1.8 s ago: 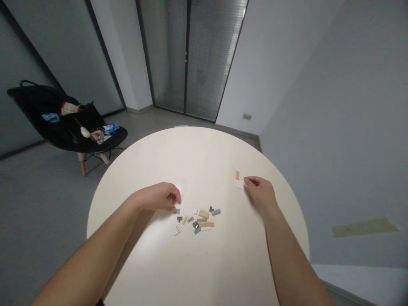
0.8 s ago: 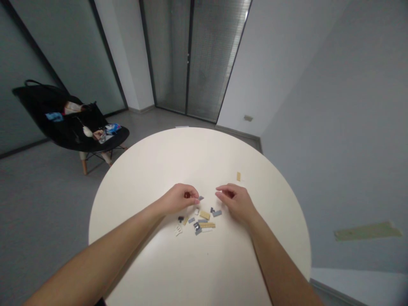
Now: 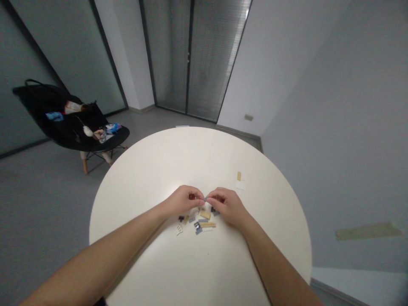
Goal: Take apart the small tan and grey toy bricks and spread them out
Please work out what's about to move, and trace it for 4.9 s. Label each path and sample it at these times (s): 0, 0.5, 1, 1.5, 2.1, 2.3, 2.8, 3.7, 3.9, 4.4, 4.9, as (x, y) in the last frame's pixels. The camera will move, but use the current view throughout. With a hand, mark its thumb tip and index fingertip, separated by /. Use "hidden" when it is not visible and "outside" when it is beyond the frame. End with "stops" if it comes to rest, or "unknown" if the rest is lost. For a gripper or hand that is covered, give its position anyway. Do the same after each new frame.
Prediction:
grey sloped brick: (205, 200) (227, 185) (241, 190) (238, 195) stops
small tan plate: (186, 220) (186, 220) (186, 220) (186, 220) (186, 220) (186, 220) (186, 220) (186, 220) (187, 219) (192, 213) hidden
left hand: (204, 203)/(203, 204) (202, 202)/(201, 204) (201, 202)/(201, 204) (202, 202)/(201, 204) (202, 203)/(200, 205) (201, 203)/(201, 205) (189, 213)/(186, 211) (178, 229)/(177, 215) (181, 227)/(178, 215) (191, 214)/(182, 211) (185, 223)/(182, 214)
right hand: (208, 200)/(207, 201) (230, 184)/(231, 185) (243, 188)/(241, 189) (239, 192)/(237, 194) (239, 192)/(237, 193) (239, 192)/(238, 193) (239, 192)/(238, 192) (255, 182)/(251, 182) (255, 182)/(251, 182) (254, 183)/(247, 177) (253, 185)/(245, 179)

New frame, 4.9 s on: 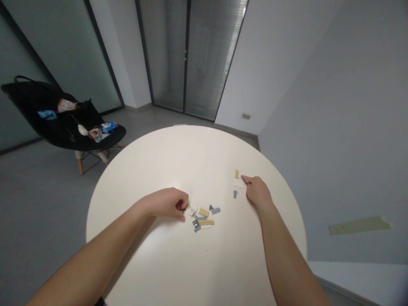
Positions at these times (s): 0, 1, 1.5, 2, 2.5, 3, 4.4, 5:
long grey brick: (215, 210) (215, 210) (217, 214) hidden hidden hidden hidden (222, 222)
small dark grey piece: (210, 207) (210, 207) (215, 214) hidden hidden hidden hidden (219, 215)
white brick: (197, 208) (197, 208) (197, 208) (197, 208) (197, 208) (197, 208) (204, 206) (205, 196)
left hand: (184, 220)/(180, 211) (193, 207)/(184, 206) (192, 200)/(185, 203) (187, 198)/(180, 198) (194, 211)/(186, 208) (195, 222)/(186, 213) (202, 211)/(202, 208) (202, 203)/(201, 201)
right hand: (250, 183)/(242, 177) (225, 190)/(221, 188) (219, 221)/(219, 218) (211, 226)/(219, 222) (208, 210)/(213, 211) (209, 210)/(209, 211) (209, 207)/(207, 210) (207, 197)/(208, 194)

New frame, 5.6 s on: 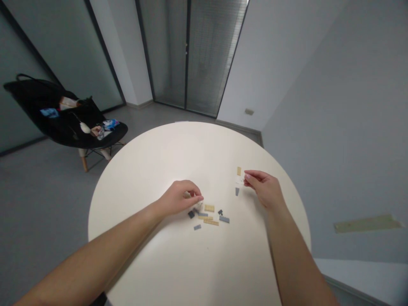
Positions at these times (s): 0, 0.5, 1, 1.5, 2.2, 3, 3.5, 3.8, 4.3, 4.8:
white brick: (243, 177) (245, 190) (242, 192) (242, 192) (241, 192) (241, 193) hidden hidden hidden hidden
left hand: (201, 198)/(200, 199) (200, 196)/(199, 197) (200, 196)/(199, 198) (200, 196)/(199, 197) (200, 195)/(199, 197) (200, 207)/(200, 205) (202, 199)/(198, 201) stops
right hand: (245, 175)/(245, 173) (245, 189)/(247, 187) (244, 192)/(246, 191) (244, 194)/(245, 194) (242, 193)/(243, 193) (244, 185)/(243, 187) (227, 191)/(226, 193) (207, 201)/(205, 200) stops

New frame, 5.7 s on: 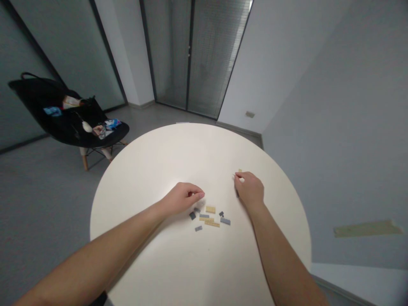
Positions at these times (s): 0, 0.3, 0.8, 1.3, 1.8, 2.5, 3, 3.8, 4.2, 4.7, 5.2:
wide tan brick: (210, 209) (210, 209) (210, 209) (211, 210) (211, 203) (206, 189) (209, 190) (227, 179) stops
left hand: (203, 194)/(203, 200) (202, 194)/(202, 199) (201, 195)/(201, 200) (206, 207)/(209, 204) (209, 204)/(208, 204) (206, 188)/(204, 182) (206, 190)/(204, 185) (203, 190)/(203, 192) stops
right hand: (237, 176)/(236, 175) (235, 178)/(233, 179) (238, 180)/(233, 174) (233, 176)/(232, 177) (214, 192)/(214, 195) (210, 197)/(207, 192) (210, 196)/(208, 191) (228, 181)/(226, 180) (227, 180)/(224, 179) (227, 180)/(225, 178) (224, 202)/(227, 203)

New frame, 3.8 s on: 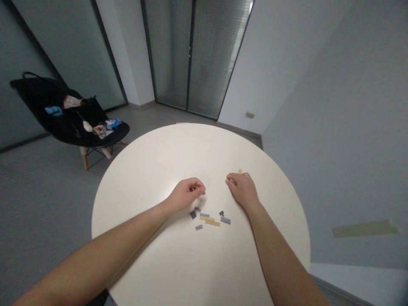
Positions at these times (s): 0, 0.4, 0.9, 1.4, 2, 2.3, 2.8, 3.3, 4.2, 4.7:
long grey brick: (225, 220) (225, 220) (225, 220) (225, 220) (225, 218) (234, 181) (242, 171) (231, 178) stops
left hand: (204, 189)/(204, 192) (205, 190)/(204, 193) (205, 191)/(204, 194) (205, 190)/(204, 194) (204, 190)/(202, 194) (203, 190)/(201, 193) (203, 190)/(201, 193) (200, 188)/(199, 191) (194, 183)/(194, 186) (204, 207)/(209, 200)
right hand: (228, 181)/(226, 179) (228, 179)/(225, 178) (228, 179)/(225, 178) (224, 201)/(227, 202) (227, 222)/(227, 218) (232, 183)/(237, 183) (245, 175)/(244, 172) (233, 181)/(232, 180) stops

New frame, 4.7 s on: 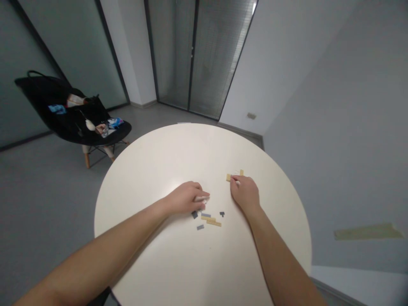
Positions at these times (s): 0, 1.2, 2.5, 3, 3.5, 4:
small white brick: (206, 201) (206, 191) (234, 180) stops
left hand: (205, 206)/(210, 199) (207, 193)/(205, 184) (205, 191)/(205, 187) (205, 189)/(205, 187) (205, 192)/(204, 191) (199, 189)/(199, 191)
right hand: (233, 180)/(231, 179) (208, 195)/(204, 191) (235, 181)/(237, 178) (236, 180)/(237, 180) (238, 178)/(237, 178) (214, 217)/(215, 216)

